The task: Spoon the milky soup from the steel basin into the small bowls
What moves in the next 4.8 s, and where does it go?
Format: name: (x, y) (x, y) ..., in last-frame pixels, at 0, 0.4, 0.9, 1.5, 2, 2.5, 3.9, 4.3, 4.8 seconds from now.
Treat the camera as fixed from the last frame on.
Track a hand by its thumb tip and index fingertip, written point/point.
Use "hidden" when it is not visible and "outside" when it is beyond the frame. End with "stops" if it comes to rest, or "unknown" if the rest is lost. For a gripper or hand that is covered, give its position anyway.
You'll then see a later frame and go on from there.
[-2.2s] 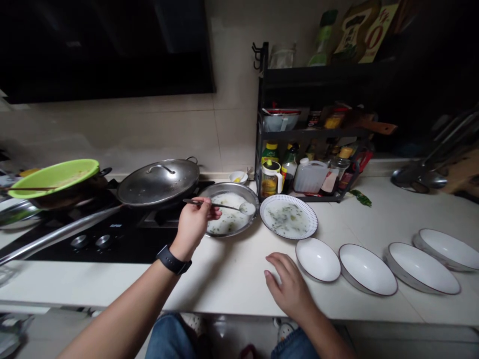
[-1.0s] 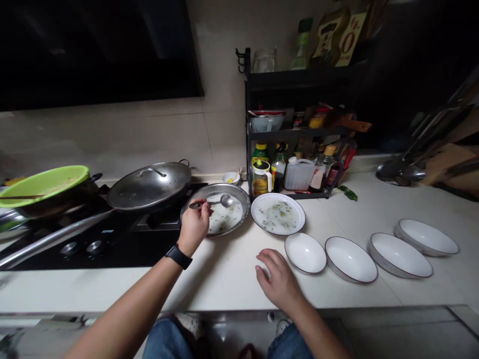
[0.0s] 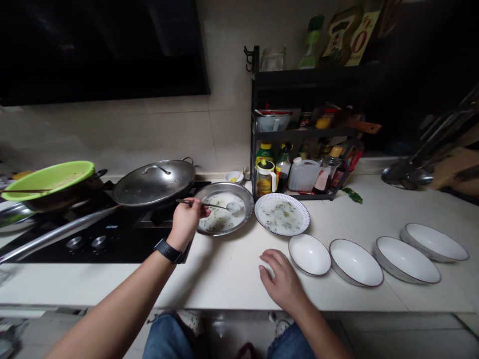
long metal spoon with dark handle: (211, 205) (219, 200) (254, 206) (215, 203) (217, 212) (212, 204) (265, 209) (259, 208) (256, 208)
left hand: (200, 198)/(199, 200) (210, 192)/(208, 195) (248, 201)/(248, 203) (212, 202)/(211, 202) (210, 207)/(208, 209) (202, 198)/(201, 200) (257, 222)/(266, 218) (252, 215)/(256, 211) (251, 214)/(252, 209)
right hand: (265, 265)/(260, 259) (264, 266)/(260, 260) (272, 274)/(265, 266) (269, 282)/(261, 275) (268, 282)/(260, 277) (265, 286)/(256, 279) (303, 212)/(302, 217) (303, 216)/(304, 218) (311, 214)/(310, 216)

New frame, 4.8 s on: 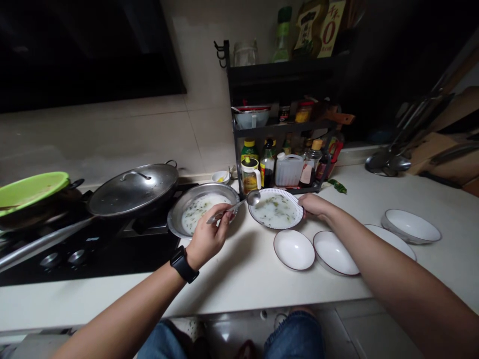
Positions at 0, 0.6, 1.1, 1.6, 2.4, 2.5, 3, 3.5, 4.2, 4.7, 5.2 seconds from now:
long metal spoon with dark handle: (235, 207) (238, 205) (212, 198) (182, 205) (181, 210) (182, 209) (180, 210) (177, 212) (190, 215) (192, 207) (220, 206)
wide dish with striped rim: (275, 209) (306, 204) (322, 202) stops
small white bowl with dark rim: (294, 249) (294, 249) (294, 249) (294, 249) (290, 250) (285, 249) (256, 226) (251, 216) stops
left hand: (229, 215)/(231, 209) (235, 207)/(232, 205) (202, 195)/(200, 198) (170, 201)/(169, 203) (167, 208)/(167, 209) (167, 208)/(167, 209) (167, 208)/(167, 210) (166, 209)/(166, 211) (182, 210)/(180, 213) (182, 200)/(179, 203) (212, 198)/(207, 202)
right hand: (296, 209)/(295, 211) (332, 204)/(328, 208) (346, 197)/(348, 208) (289, 250)/(287, 224) (292, 276)/(278, 227) (287, 273)/(275, 225) (254, 247)/(252, 209) (245, 231)/(254, 200) (249, 230)/(254, 201) (250, 233)/(257, 200) (259, 208)/(263, 196)

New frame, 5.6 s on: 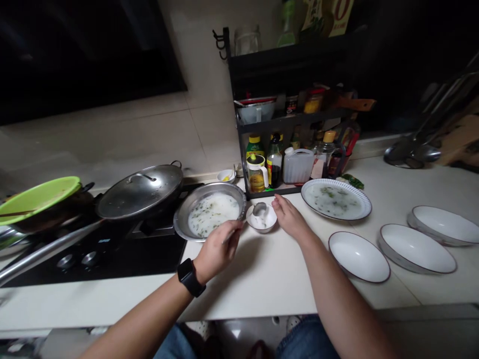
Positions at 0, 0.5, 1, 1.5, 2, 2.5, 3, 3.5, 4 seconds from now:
long metal spoon with dark handle: (244, 221) (197, 207) (205, 216) (200, 209) (222, 208) (243, 219) (215, 212) (195, 213) (206, 217)
left hand: (240, 232)/(244, 228) (191, 207)/(190, 208) (197, 212)/(194, 214) (190, 203)/(188, 206) (215, 202)/(210, 206) (238, 234)/(244, 230) (206, 222)/(205, 216) (186, 211)/(185, 212) (198, 212)/(196, 214)
right hand: (273, 201)/(272, 194) (271, 203)/(270, 195) (268, 204)/(268, 199) (266, 206)/(265, 202) (270, 202)/(267, 201) (259, 220)/(265, 199) (257, 233)/(262, 199) stops

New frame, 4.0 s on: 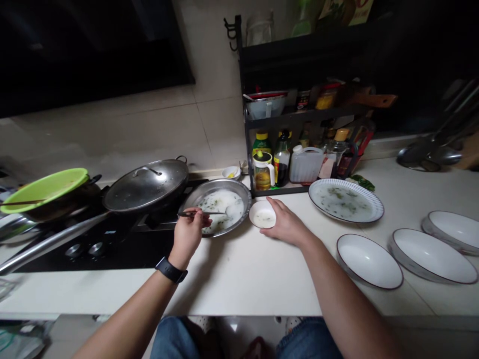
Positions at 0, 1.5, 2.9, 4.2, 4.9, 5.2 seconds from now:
long metal spoon with dark handle: (211, 213) (244, 212) (208, 212) (243, 217) (211, 214) (211, 213)
left hand: (203, 208)/(201, 210) (241, 218)/(238, 213) (197, 207)/(195, 210) (232, 231)/(238, 226) (206, 212)/(204, 214) (202, 207)/(199, 211)

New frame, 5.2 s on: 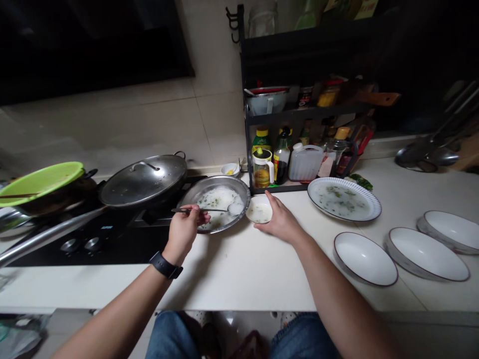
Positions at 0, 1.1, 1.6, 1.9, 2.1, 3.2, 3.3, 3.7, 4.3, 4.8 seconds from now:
long metal spoon with dark handle: (210, 209) (236, 204) (246, 212) (223, 203) (207, 197) (206, 212) (205, 210) (207, 199) (233, 206) (247, 213)
left hand: (200, 203)/(197, 207) (232, 204)/(228, 204) (238, 232)/(247, 227) (215, 212)/(214, 206) (196, 197)/(194, 196) (197, 206)/(194, 208) (196, 204)/(193, 207) (196, 194)/(194, 196) (227, 202)/(223, 203) (238, 238)/(248, 234)
right hand: (256, 224)/(265, 190) (255, 225)/(264, 190) (255, 225)/(266, 189) (255, 225)/(267, 190) (255, 226)/(266, 191) (265, 204)/(275, 187) (266, 203)/(275, 187) (272, 200)/(278, 186) (277, 197)/(282, 185) (278, 196)/(282, 185)

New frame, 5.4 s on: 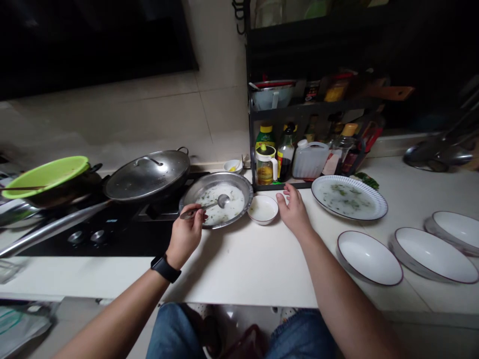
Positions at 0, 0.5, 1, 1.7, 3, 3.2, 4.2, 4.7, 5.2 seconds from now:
long metal spoon with dark handle: (207, 206) (208, 206) (211, 195) (242, 205) (212, 205) (210, 205) (226, 198) (249, 206) (212, 196)
left hand: (204, 210)/(201, 207) (198, 200)/(195, 204) (203, 187)/(199, 190) (238, 210)/(240, 207) (207, 201)/(204, 203) (202, 199)/(199, 202) (219, 188)/(215, 193) (242, 224)/(250, 219) (207, 198)/(207, 197)

